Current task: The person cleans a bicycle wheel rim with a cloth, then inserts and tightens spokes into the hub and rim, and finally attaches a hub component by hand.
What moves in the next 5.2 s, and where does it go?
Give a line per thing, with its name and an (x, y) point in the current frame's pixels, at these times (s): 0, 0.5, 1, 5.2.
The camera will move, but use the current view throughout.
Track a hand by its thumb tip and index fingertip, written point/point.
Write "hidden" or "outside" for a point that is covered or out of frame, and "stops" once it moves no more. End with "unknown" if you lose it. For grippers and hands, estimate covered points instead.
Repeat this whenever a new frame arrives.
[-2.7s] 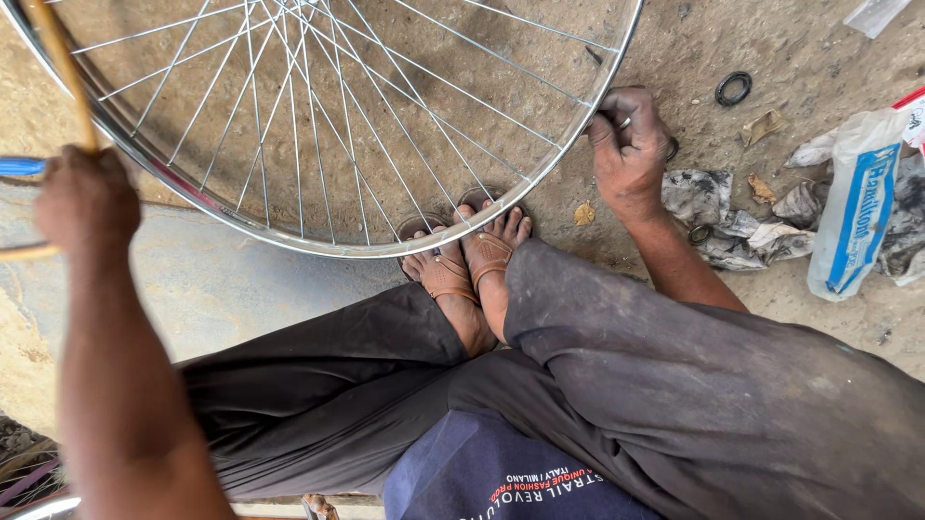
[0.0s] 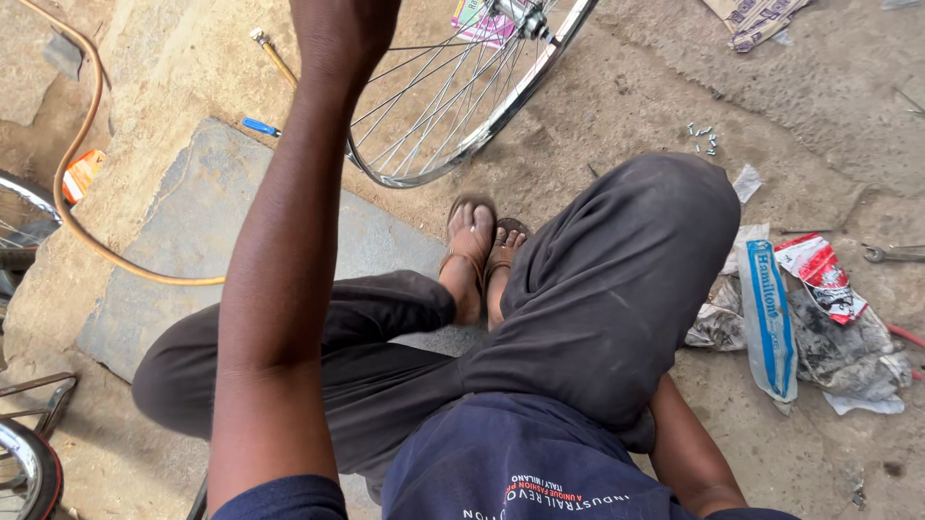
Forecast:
chrome spoked bicycle wheel: hidden (506, 78) (477, 79) (359, 154)
right hand: (602, 288)/(601, 281) (607, 275)/(604, 268) (655, 274)/(652, 271) unknown

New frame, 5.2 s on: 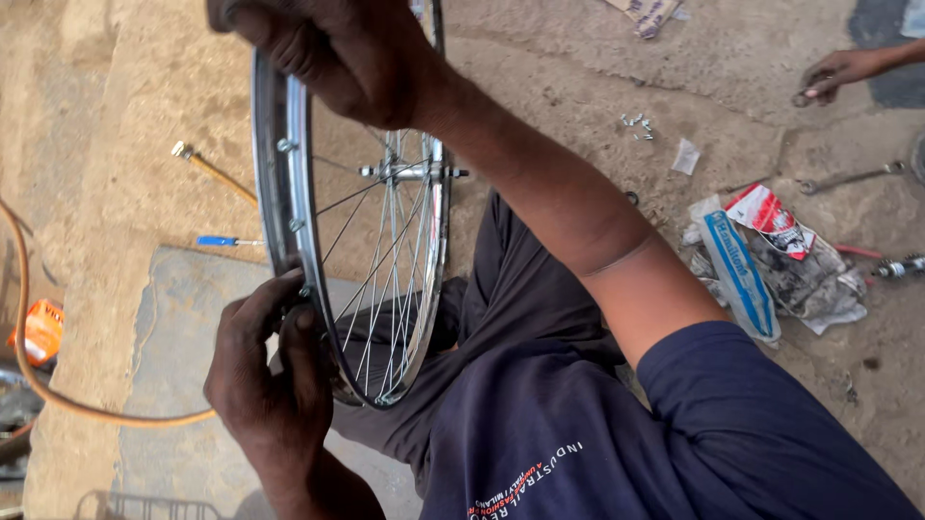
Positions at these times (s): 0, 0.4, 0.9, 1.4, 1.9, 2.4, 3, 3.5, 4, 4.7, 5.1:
chrome spoked bicycle wheel: (361, 181) (349, 133) (335, 112) (365, 138) (387, 167) (411, 178) (416, 181) (376, 224) (377, 224) (372, 245) (370, 249)
small round metal spoke key: hidden (722, 130) (686, 145) (695, 153) (493, 88) (489, 89) (512, 107) (502, 162) (411, 244) (298, 346) (315, 344)
left hand: (302, 297)/(287, 287) (267, 300)/(228, 282) (311, 301)/(234, 292) (317, 283)/(264, 272) (358, 328)/(311, 311) (398, 374)/(352, 363) (354, 340)/(302, 317) (363, 354)/(295, 281) (295, 347)/(282, 309) (298, 346)/(285, 313) (294, 353)/(286, 317)

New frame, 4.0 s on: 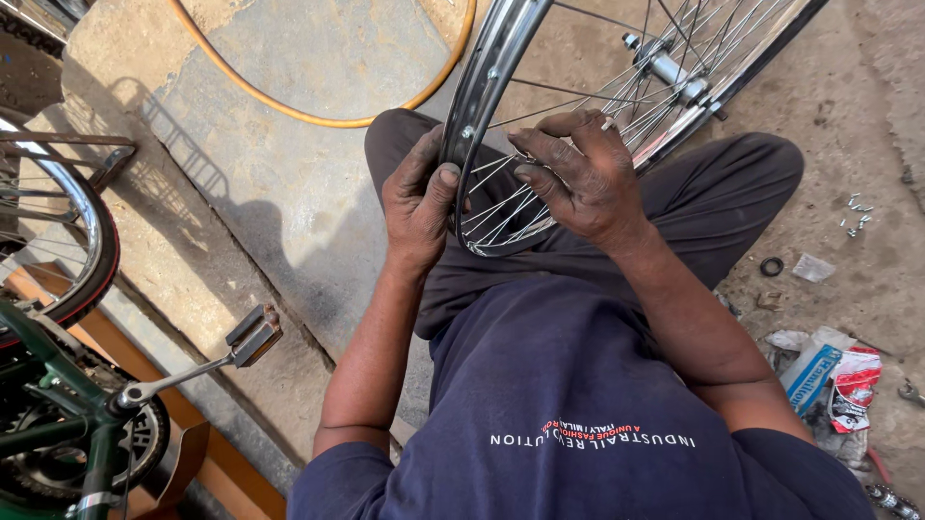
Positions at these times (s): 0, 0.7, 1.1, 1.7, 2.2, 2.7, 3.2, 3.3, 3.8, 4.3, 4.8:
chrome spoked bicycle wheel: (614, 94) (576, 116) (578, 117) (580, 116) (578, 118) (577, 117) (575, 117) (581, 117) (580, 116) (584, 115) (590, 113)
small round metal spoke key: (648, 133) (466, 168) (470, 177) (480, 179) (485, 174) (486, 174) (478, 166) (482, 174) (484, 169) stops
left hand: (455, 168)/(450, 126) (445, 171)/(442, 133) (444, 174)/(447, 136) (457, 179)/(458, 139) (458, 175)/(450, 141) (460, 172)/(448, 134) (459, 173)/(444, 127) (463, 178)/(448, 128) (463, 179)/(448, 126) (464, 177)/(450, 125) (457, 143)/(471, 100)
right hand: (512, 175)/(517, 132) (477, 180)/(464, 152) (473, 172)/(469, 145) (487, 177)/(475, 147) (476, 190)/(474, 136) (474, 212)/(473, 142) (480, 188)/(485, 161) (479, 168)/(480, 141) (483, 197)/(487, 161) (487, 208)/(491, 168) (485, 209)/(494, 171)

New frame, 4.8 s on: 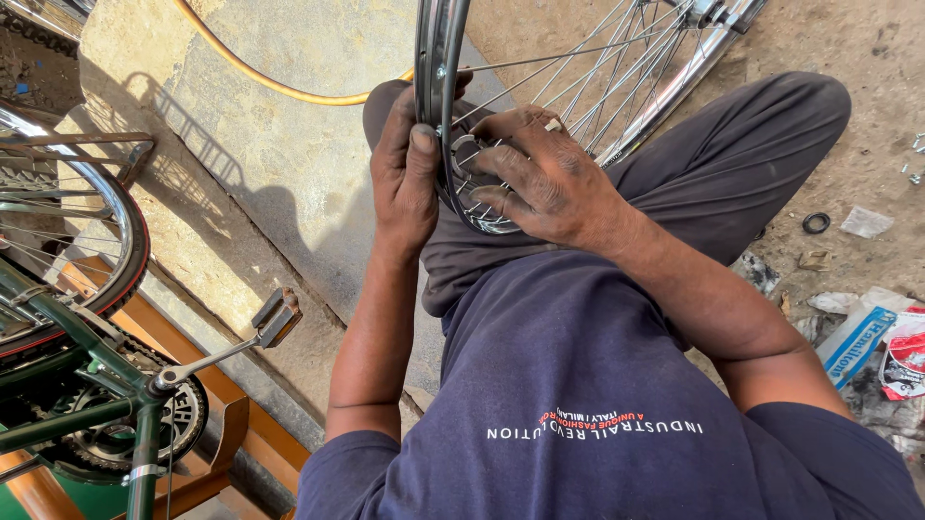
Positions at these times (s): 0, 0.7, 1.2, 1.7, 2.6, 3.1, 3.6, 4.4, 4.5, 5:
small round metal spoke key: (465, 152) (458, 170) (463, 173) (447, 175) (453, 173) (456, 173) (456, 174) (456, 177) (457, 174) (460, 181)
left hand: (428, 135)/(441, 84) (438, 184)/(446, 130) (437, 181)/(444, 122) (421, 101)/(412, 31) (449, 127)/(425, 42) (454, 130)/(422, 48) (454, 129)/(421, 48) (451, 135)/(421, 56) (452, 136)/(420, 54) (459, 147)/(430, 64)
right hand: (474, 198)/(477, 156) (474, 173)/(447, 145) (474, 204)/(464, 172) (459, 179)/(435, 147) (451, 181)/(454, 163) (468, 171)/(454, 153) (456, 175)/(446, 154) (455, 177)/(457, 162) (457, 176)/(461, 167) (466, 180)/(459, 165)

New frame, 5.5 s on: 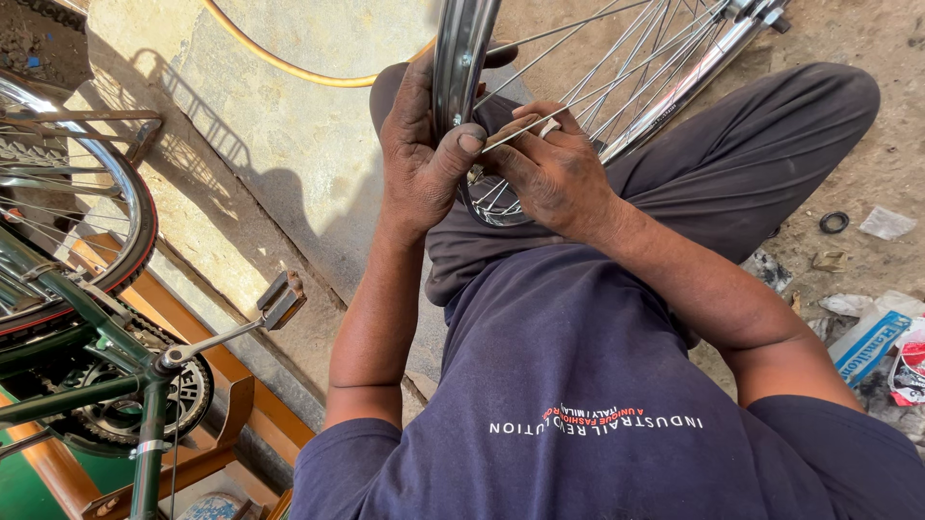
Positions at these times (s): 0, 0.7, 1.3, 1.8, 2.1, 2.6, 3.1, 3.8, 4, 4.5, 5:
chrome spoked bicycle wheel: (596, 79) (603, 71) (598, 72) (599, 74) (602, 79) (597, 80) (599, 81) (608, 82) (603, 82) (606, 77) (615, 73)
small round metal spoke key: (476, 172) (479, 174) (482, 175) (492, 156) (494, 164) (495, 162) (496, 161) (498, 177) (497, 169) (499, 177) (503, 176)
left hand: (479, 143)/(450, 49) (493, 149)/(466, 56) (451, 132)/(467, 66) (468, 128)/(475, 78) (470, 134)/(478, 81) (470, 131)/(479, 79) (471, 130)/(479, 77) (477, 135)/(485, 90) (472, 135)/(481, 85) (473, 139)/(483, 88) (481, 151)/(491, 91)
right hand: (491, 165)/(477, 153) (489, 179)/(487, 156) (485, 180)/(480, 165) (509, 169)/(499, 149) (491, 210)/(490, 172) (491, 208)/(493, 164) (491, 216)/(495, 165) (491, 166)/(483, 126) (493, 202)/(493, 153) (496, 192)/(491, 139) (494, 194)/(495, 160)

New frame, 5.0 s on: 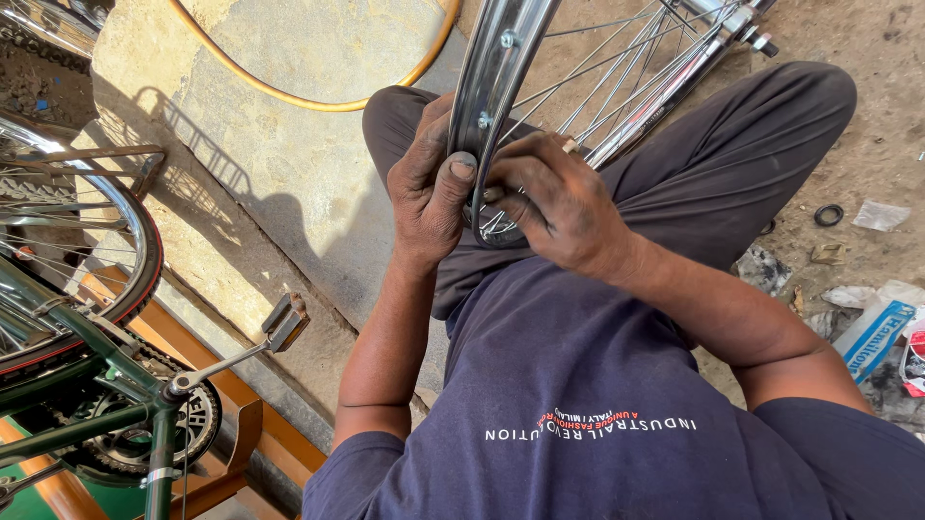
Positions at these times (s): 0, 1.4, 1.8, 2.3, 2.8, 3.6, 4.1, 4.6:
small round metal spoke key: (493, 189) (505, 143) (505, 160) (501, 165) (497, 171) (504, 170) (487, 168) (495, 179)
left hand: (469, 167)/(476, 109) (470, 167)/(456, 90) (472, 175)/(450, 92) (479, 179)/(463, 95) (486, 120)/(492, 43) (457, 136)/(473, 61) (456, 167)/(472, 105) (459, 169)/(474, 109)
right hand: (485, 206)/(484, 174) (496, 193)/(505, 152) (487, 172)/(483, 122) (489, 157)/(486, 124) (487, 186)/(503, 159) (492, 181)/(514, 171) (488, 160)/(479, 134) (479, 175)/(483, 140)

